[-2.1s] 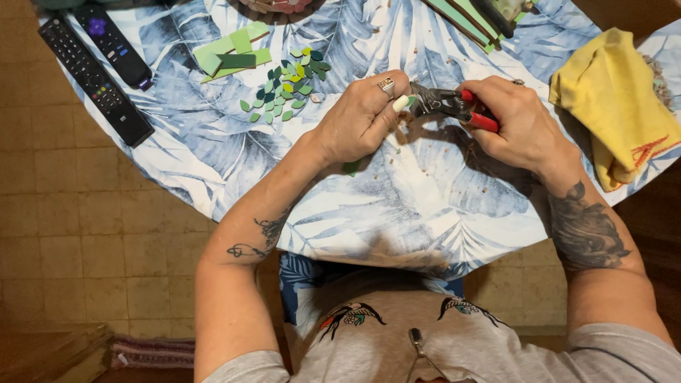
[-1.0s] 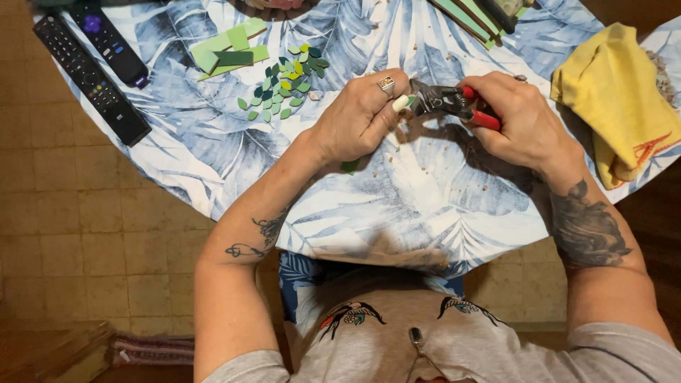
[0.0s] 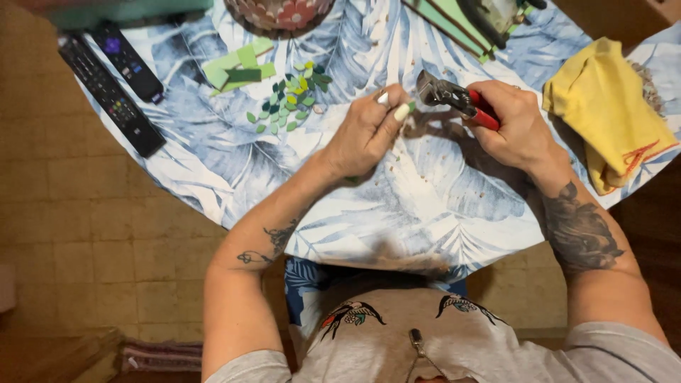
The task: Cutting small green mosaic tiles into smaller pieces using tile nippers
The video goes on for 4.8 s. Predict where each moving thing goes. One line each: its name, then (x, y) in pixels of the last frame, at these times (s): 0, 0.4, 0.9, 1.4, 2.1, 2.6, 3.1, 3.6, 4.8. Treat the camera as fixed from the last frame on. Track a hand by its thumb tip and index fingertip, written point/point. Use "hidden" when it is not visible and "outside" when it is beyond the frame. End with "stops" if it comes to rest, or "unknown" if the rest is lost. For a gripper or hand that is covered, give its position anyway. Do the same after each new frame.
red-handled tile nippers: (456, 100) (465, 90) (490, 98) (513, 174) (524, 167) (530, 168) (459, 68) (441, 89) (445, 95)
leaf-shaped green tile: (411, 107) (406, 101) (410, 106) (345, 124) (281, 142) stops
small green tile: (352, 175) (352, 175) (352, 175) (352, 175) (353, 172) (373, 134) (398, 86) (393, 91) (394, 96)
left hand: (404, 107)/(404, 124) (413, 109)/(411, 108) (404, 100)/(406, 116) (278, 141)/(262, 139) (355, 186)/(350, 151) (379, 187)/(374, 176) (389, 81)/(385, 70) (394, 86)/(389, 77) (375, 84)/(389, 67)
right hand: (475, 122)/(467, 97) (479, 114)/(474, 87) (483, 123)/(481, 97) (489, 196)/(475, 173) (488, 195)/(474, 174) (491, 192)/(473, 172) (482, 94)/(481, 77) (471, 108)/(462, 81) (476, 118)/(471, 96)

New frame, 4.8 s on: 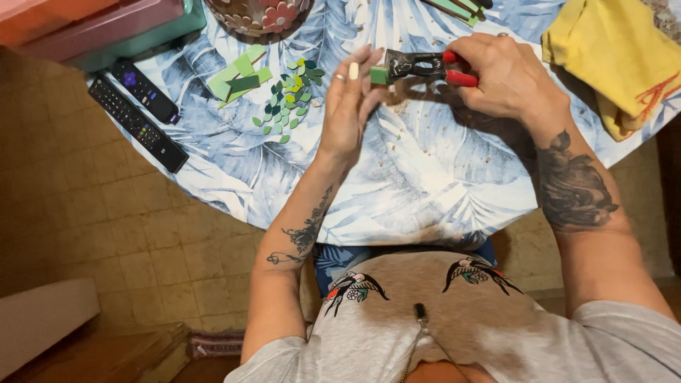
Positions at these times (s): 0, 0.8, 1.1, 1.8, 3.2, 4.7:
red-handled tile nippers: (428, 66) (421, 71) (426, 57) (436, 49) (450, 32) (426, 58)
small green tile: (380, 76) (373, 78) (373, 79) (382, 85) (402, 107) (361, 57)
left hand: (354, 71)/(367, 50) (375, 81)/(376, 56) (376, 85)/(380, 59) (384, 91)/(387, 68) (411, 111)/(402, 97) (361, 57)/(359, 49)
right hand: (461, 85)/(454, 62) (460, 83)/(457, 74) (458, 79)/(456, 59) (475, 70)/(463, 47) (448, 68)/(436, 55) (449, 78)/(442, 48)

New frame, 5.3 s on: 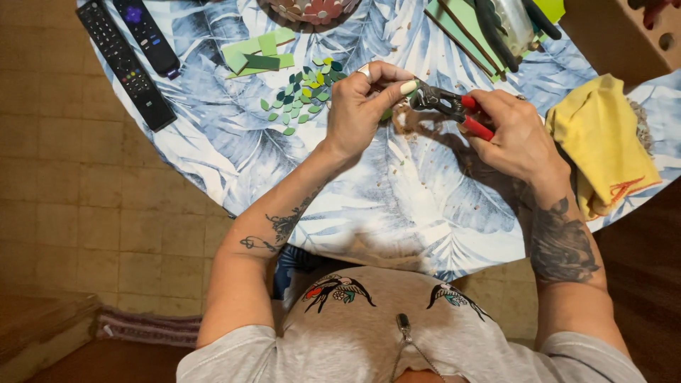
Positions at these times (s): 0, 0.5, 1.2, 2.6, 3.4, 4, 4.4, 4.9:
red-handled tile nippers: (450, 105) (453, 108) (443, 111) (448, 110) (446, 114) (441, 116) (443, 118) (446, 112)
small green tile: (415, 86) (413, 91) (407, 95) (416, 94) (411, 100) (406, 106) (407, 108) (413, 99)
left hand: (411, 85)/(412, 79) (400, 85)/(399, 97) (400, 89)/(395, 116) (406, 93)/(400, 107) (402, 100)/(394, 119) (399, 104)/(388, 116) (402, 106)/(392, 115) (405, 98)/(409, 105)
right hand: (470, 130)/(469, 93) (473, 131)/(470, 120) (470, 132)/(478, 127) (469, 135)/(465, 103) (469, 139)/(462, 105) (461, 141)/(456, 109) (468, 143)/(461, 119) (463, 142)/(459, 106)

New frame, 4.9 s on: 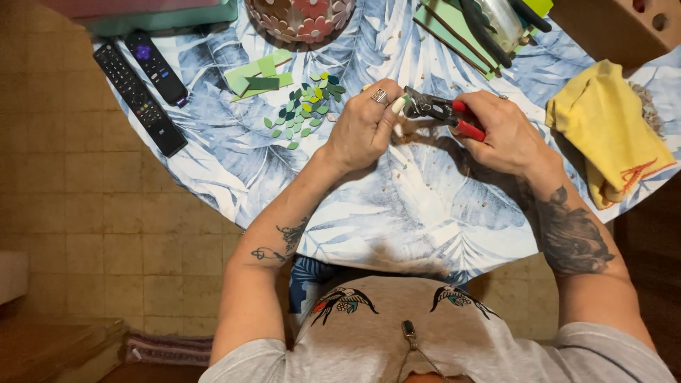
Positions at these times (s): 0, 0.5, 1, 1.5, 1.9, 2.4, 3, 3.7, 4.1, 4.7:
left hand: (397, 101)/(402, 107) (400, 98)/(402, 108) (396, 97)/(401, 109) (395, 103)/(390, 115) (397, 104)/(385, 120) (392, 97)/(385, 112) (396, 105)/(389, 112) (399, 102)/(392, 119) stops
right hand: (463, 138)/(455, 104) (465, 139)/(459, 108) (464, 133)/(463, 116) (465, 134)/(455, 97) (460, 127)/(458, 97) (461, 137)/(452, 107) (453, 140)/(448, 113) (465, 142)/(455, 114) (463, 140)/(455, 112) (466, 140)/(464, 120)

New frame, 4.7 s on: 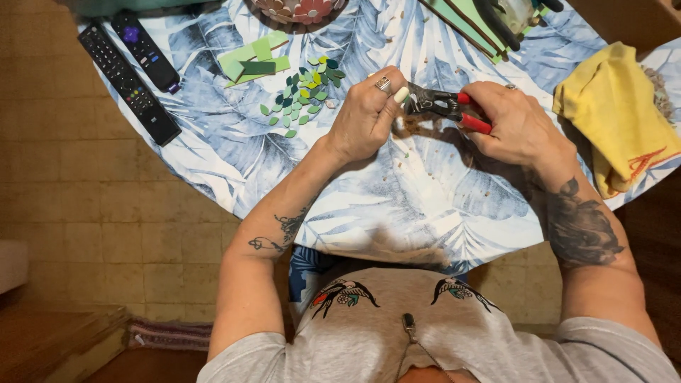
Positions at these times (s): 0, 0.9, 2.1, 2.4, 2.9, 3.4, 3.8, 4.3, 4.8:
left hand: (401, 90)/(395, 105) (396, 87)/(393, 102) (392, 97)/(390, 110) (385, 103)/(388, 103) (399, 86)/(397, 101) (393, 93)/(388, 103) (394, 99)/(389, 106) (399, 89)/(394, 102) (399, 90)/(399, 104)
right hand: (471, 128)/(469, 107) (460, 125)/(455, 89) (467, 131)/(455, 93) (463, 132)/(457, 97) (466, 125)/(461, 102) (463, 125)/(455, 87) (467, 130)/(456, 95) (465, 126)/(458, 89) (474, 130)/(468, 105)

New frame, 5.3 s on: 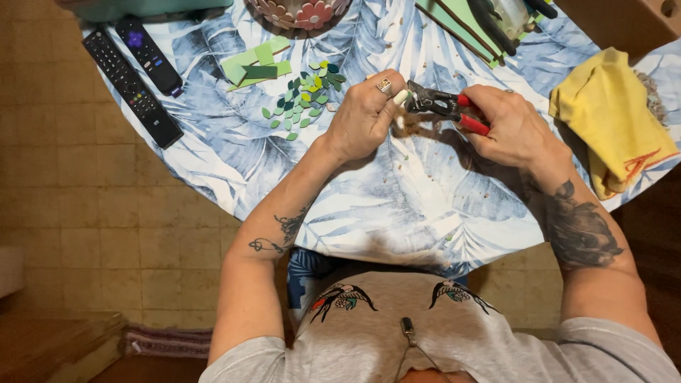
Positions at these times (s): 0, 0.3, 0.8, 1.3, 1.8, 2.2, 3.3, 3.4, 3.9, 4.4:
red-handled tile nippers: (446, 104) (444, 103) (443, 103) (443, 106) (442, 104) (456, 87) (475, 106) (477, 102) (467, 104) (458, 120)
small green tile: (408, 98) (408, 94) (404, 96) (406, 99) (402, 96) (405, 89) (434, 105) (431, 105) (434, 117) hidden
left hand: (400, 92)/(397, 107) (401, 89)/(396, 105) (389, 100)/(388, 104) (384, 104)/(388, 104) (384, 103)/(386, 104) (396, 87)/(395, 107) (427, 111)/(426, 124) (424, 105)/(420, 121) (425, 113)/(427, 130) (430, 119)/(434, 139)
right hand: (470, 128)/(472, 114) (473, 119)/(475, 117) (460, 126)/(454, 88) (465, 130)/(455, 94) (457, 126)/(452, 96) (465, 112)/(464, 95) (446, 125)/(443, 100) (447, 126)/(444, 102) (441, 120)/(450, 99) (430, 137)/(444, 111)

